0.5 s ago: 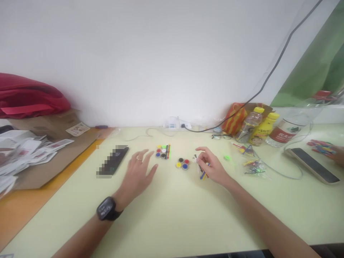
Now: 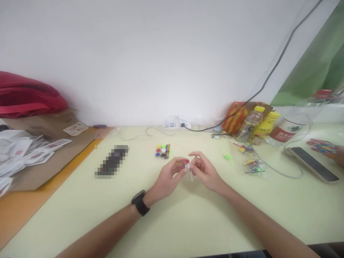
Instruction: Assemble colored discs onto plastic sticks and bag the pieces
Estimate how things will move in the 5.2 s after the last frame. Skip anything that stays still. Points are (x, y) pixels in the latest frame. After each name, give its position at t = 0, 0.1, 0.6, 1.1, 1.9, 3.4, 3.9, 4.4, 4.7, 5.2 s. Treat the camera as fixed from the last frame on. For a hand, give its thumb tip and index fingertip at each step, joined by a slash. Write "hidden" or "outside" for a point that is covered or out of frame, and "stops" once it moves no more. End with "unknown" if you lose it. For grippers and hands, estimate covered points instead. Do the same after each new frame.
white disc and stick spinner: (189, 167) (189, 167) (185, 168) (184, 169) (183, 170) (184, 169) (195, 157) (215, 155) stops
yellow plastic stick: (206, 175) (206, 175) (206, 175) (206, 175) (206, 175) (206, 175) (206, 175) (206, 175) (205, 172) (198, 169)
left hand: (187, 170)/(188, 163) (187, 170)/(187, 164) (184, 172)/(184, 167) (183, 173)/(181, 170) (184, 173)/(183, 170) (184, 171)/(183, 169) (182, 172)/(182, 164) (177, 173)/(182, 168) (178, 173)/(180, 171) (182, 175)/(181, 171)
right hand: (191, 165)/(189, 158) (190, 165)/(188, 158) (192, 164)/(187, 162) (194, 159)/(196, 178) (189, 166)/(185, 156) (189, 167)/(193, 171) (198, 159)/(198, 160) (216, 159)/(213, 158) (210, 171)/(207, 172) (202, 167)/(203, 170)

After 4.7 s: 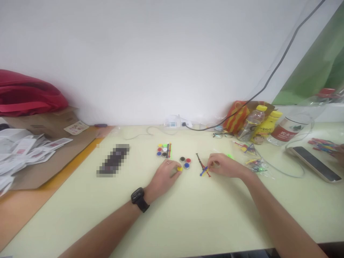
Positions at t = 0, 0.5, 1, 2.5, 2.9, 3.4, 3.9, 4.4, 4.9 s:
yellow disc: (180, 169) (181, 170) (183, 171) (187, 170) (187, 169) (212, 152) (215, 154) (218, 157) (222, 160)
yellow plastic stick: (207, 171) (201, 168) (185, 170) (188, 172) (190, 173) (210, 155) (213, 155) (216, 155) (219, 155)
blue plastic stick: (204, 171) (204, 171) (204, 171) (204, 171) (204, 171) (204, 171) (205, 166) (202, 160) (183, 171)
left hand: (180, 172)/(182, 170) (184, 174)/(184, 170) (187, 176)/(188, 170) (187, 172)/(185, 168) (186, 173)/(185, 170) (187, 179)/(192, 164) (184, 174)/(188, 171) (186, 173)/(185, 169) (189, 174)/(189, 169)
right hand: (213, 170)/(209, 171) (205, 166)/(205, 169) (189, 172)/(189, 174) (195, 161)/(198, 171) (188, 169)/(187, 169) (211, 159)/(210, 153) (210, 166)/(208, 167) (203, 164)/(204, 166) (190, 174)/(191, 175)

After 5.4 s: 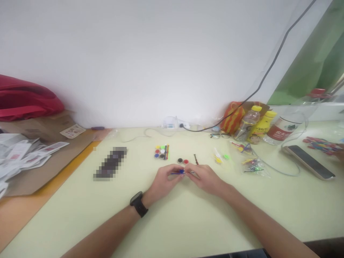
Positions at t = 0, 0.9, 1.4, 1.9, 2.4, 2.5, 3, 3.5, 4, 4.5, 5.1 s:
blue disc: (181, 172) (183, 173) (184, 171) (183, 169) (184, 171) (184, 171) (185, 169) (214, 160) hidden hidden (213, 160)
blue plastic stick: (179, 173) (185, 172) (185, 175) (185, 174) (184, 174) (186, 176) (185, 169) (211, 158) (215, 160) stops
black disc: (180, 161) (180, 161) (180, 161) (180, 161) (180, 161) (180, 161) (180, 161) (180, 161) (180, 171) stops
black plastic stick: (196, 158) (196, 158) (196, 158) (196, 158) (196, 158) (196, 158) (196, 158) (196, 158) (196, 164) (193, 158) (178, 170)
left hand: (184, 175)/(187, 171) (184, 176)/(185, 175) (183, 173)/(183, 169) (183, 173)/(182, 170) (184, 174)/(183, 171) (184, 174)/(183, 171) (183, 172)/(183, 167) (182, 179)/(184, 162) (179, 174)/(183, 172) (183, 177)/(185, 172) (184, 176)/(184, 170)
right hand: (188, 174)/(186, 175) (187, 171)/(188, 170) (191, 164)/(188, 155) (189, 165)/(194, 171) (185, 172)/(186, 173) (185, 174)/(186, 174) (189, 171)/(187, 171) (214, 162)/(215, 162) (200, 166)/(197, 167) (196, 161)/(196, 160) (186, 170)/(182, 170)

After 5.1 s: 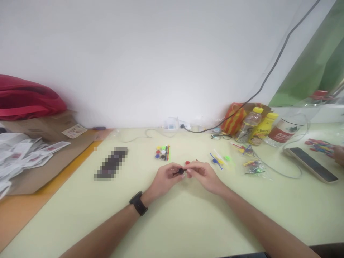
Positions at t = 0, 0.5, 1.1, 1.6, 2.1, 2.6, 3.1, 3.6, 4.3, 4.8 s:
black disc: (181, 171) (182, 172) (186, 174) (185, 171) (184, 170) (184, 170) (184, 170) (211, 159) hidden hidden
black plastic stick: (182, 171) (181, 172) (184, 181) (187, 175) (186, 172) (186, 170) (185, 170) (208, 157) (214, 162) (214, 162)
red disc: (188, 163) (188, 163) (188, 163) (188, 163) (188, 163) (188, 163) (188, 163) (188, 163) (185, 172) (182, 174)
red plastic stick: (203, 172) (203, 172) (203, 172) (203, 172) (203, 172) (203, 172) (203, 172) (203, 172) (201, 169) (198, 165)
left hand: (185, 176)/(185, 170) (185, 174)/(186, 171) (186, 177)/(186, 177) (185, 174)/(183, 171) (184, 173)/(183, 169) (184, 173)/(182, 170) (185, 175)/(183, 170) (189, 186)/(191, 165) (184, 177)/(188, 175) (185, 177)/(186, 174)
right hand: (187, 171)/(184, 171) (187, 172)/(189, 174) (189, 169)/(188, 168) (195, 164)/(191, 170) (188, 169)/(186, 168) (192, 164)/(194, 170) (188, 172)/(187, 172) (214, 162)/(214, 163) (204, 169)/(205, 173) (203, 168)/(202, 169)

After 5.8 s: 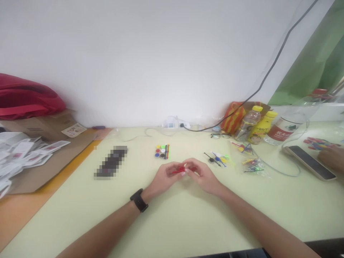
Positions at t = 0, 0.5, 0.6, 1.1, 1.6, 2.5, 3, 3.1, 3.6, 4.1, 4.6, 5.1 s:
white disc and stick spinner: (221, 158) (221, 158) (221, 158) (221, 158) (221, 158) (221, 158) (221, 158) (221, 158) (221, 158) (208, 154) (200, 152) (182, 172)
black disc: (211, 160) (211, 160) (211, 160) (211, 160) (211, 160) (211, 160) (211, 160) (211, 160) (211, 160) (211, 160) (207, 162) (195, 175)
black plastic stick: (212, 160) (212, 160) (212, 160) (212, 160) (212, 160) (212, 160) (212, 160) (212, 160) (212, 160) (212, 160) (204, 158) (195, 175)
red disc: (181, 169) (182, 170) (182, 169) (184, 170) (184, 169) (183, 167) (182, 166) (182, 167) (185, 168) (197, 163) (196, 164) (187, 174)
red plastic stick: (180, 171) (181, 171) (182, 170) (186, 169) (187, 170) (186, 167) (184, 166) (184, 167) (184, 165) (198, 162) (193, 161) (186, 174)
green disc and stick spinner: (226, 156) (226, 156) (226, 156) (226, 156) (226, 156) (226, 156) (226, 156) (226, 156) (226, 156) (215, 161) (203, 166) (191, 170)
left hand: (186, 174)/(188, 168) (185, 173)/(189, 170) (185, 172)/(188, 169) (185, 173)/(188, 170) (185, 172)/(184, 170) (183, 170)/(182, 167) (182, 169)/(181, 166) (182, 169)/(181, 166) (186, 175)/(185, 170) (185, 182)/(190, 178) (185, 182)/(190, 181) (185, 179)/(187, 162)
right hand: (186, 170)/(183, 167) (187, 173)/(186, 169) (187, 172)/(187, 168) (190, 166)/(189, 164) (193, 164)/(189, 156) (191, 164)/(190, 163) (195, 157)/(200, 172) (193, 160)/(194, 166) (187, 169)/(186, 170) (212, 151)/(216, 146) (199, 161)/(199, 154) (188, 178)/(182, 167)

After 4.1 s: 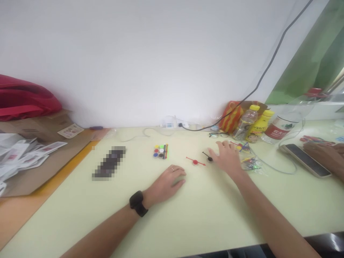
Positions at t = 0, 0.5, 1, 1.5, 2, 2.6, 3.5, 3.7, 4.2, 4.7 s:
white disc and stick spinner: (209, 154) (198, 151) (180, 171) (175, 175) stops
yellow disc: (221, 159) (221, 159) (221, 159) (212, 159) (188, 165) (186, 172) (186, 172) (186, 172) (186, 172) hidden
yellow plastic stick: hidden hidden (211, 164) (209, 158) (186, 165) (190, 172) (190, 172) (190, 172) hidden hidden
black disc: (210, 158) (205, 161) (194, 174) (192, 177) stops
black plastic stick: (207, 156) (202, 157) (193, 174) (196, 178) stops
red disc: (195, 162) (194, 163) (185, 173) (182, 177) stops
red plastic stick: (196, 161) (191, 160) (184, 173) (178, 178) stops
green disc and stick spinner: (213, 160) (201, 165) (189, 170) (187, 172) stops
clear plastic bag: hidden hidden hidden hidden hidden hidden (197, 121) (192, 129) (188, 160) (184, 168)
left hand: (184, 181)/(188, 177) (183, 182)/(188, 181) (183, 179)/(185, 161) (184, 179)/(188, 171) (184, 179)/(187, 166) (184, 181)/(189, 170) (179, 173)/(182, 162) (174, 164)/(173, 151) (181, 155)/(181, 151) (183, 148)/(179, 151)
right hand: (210, 150)/(214, 146) (198, 161)/(197, 153) (186, 177)/(180, 166) (211, 155)/(215, 159) (193, 170)/(191, 168) (193, 164)/(191, 159) (202, 123)/(199, 121) (199, 129)/(199, 125) (199, 158)/(201, 153) (192, 148)/(197, 152)

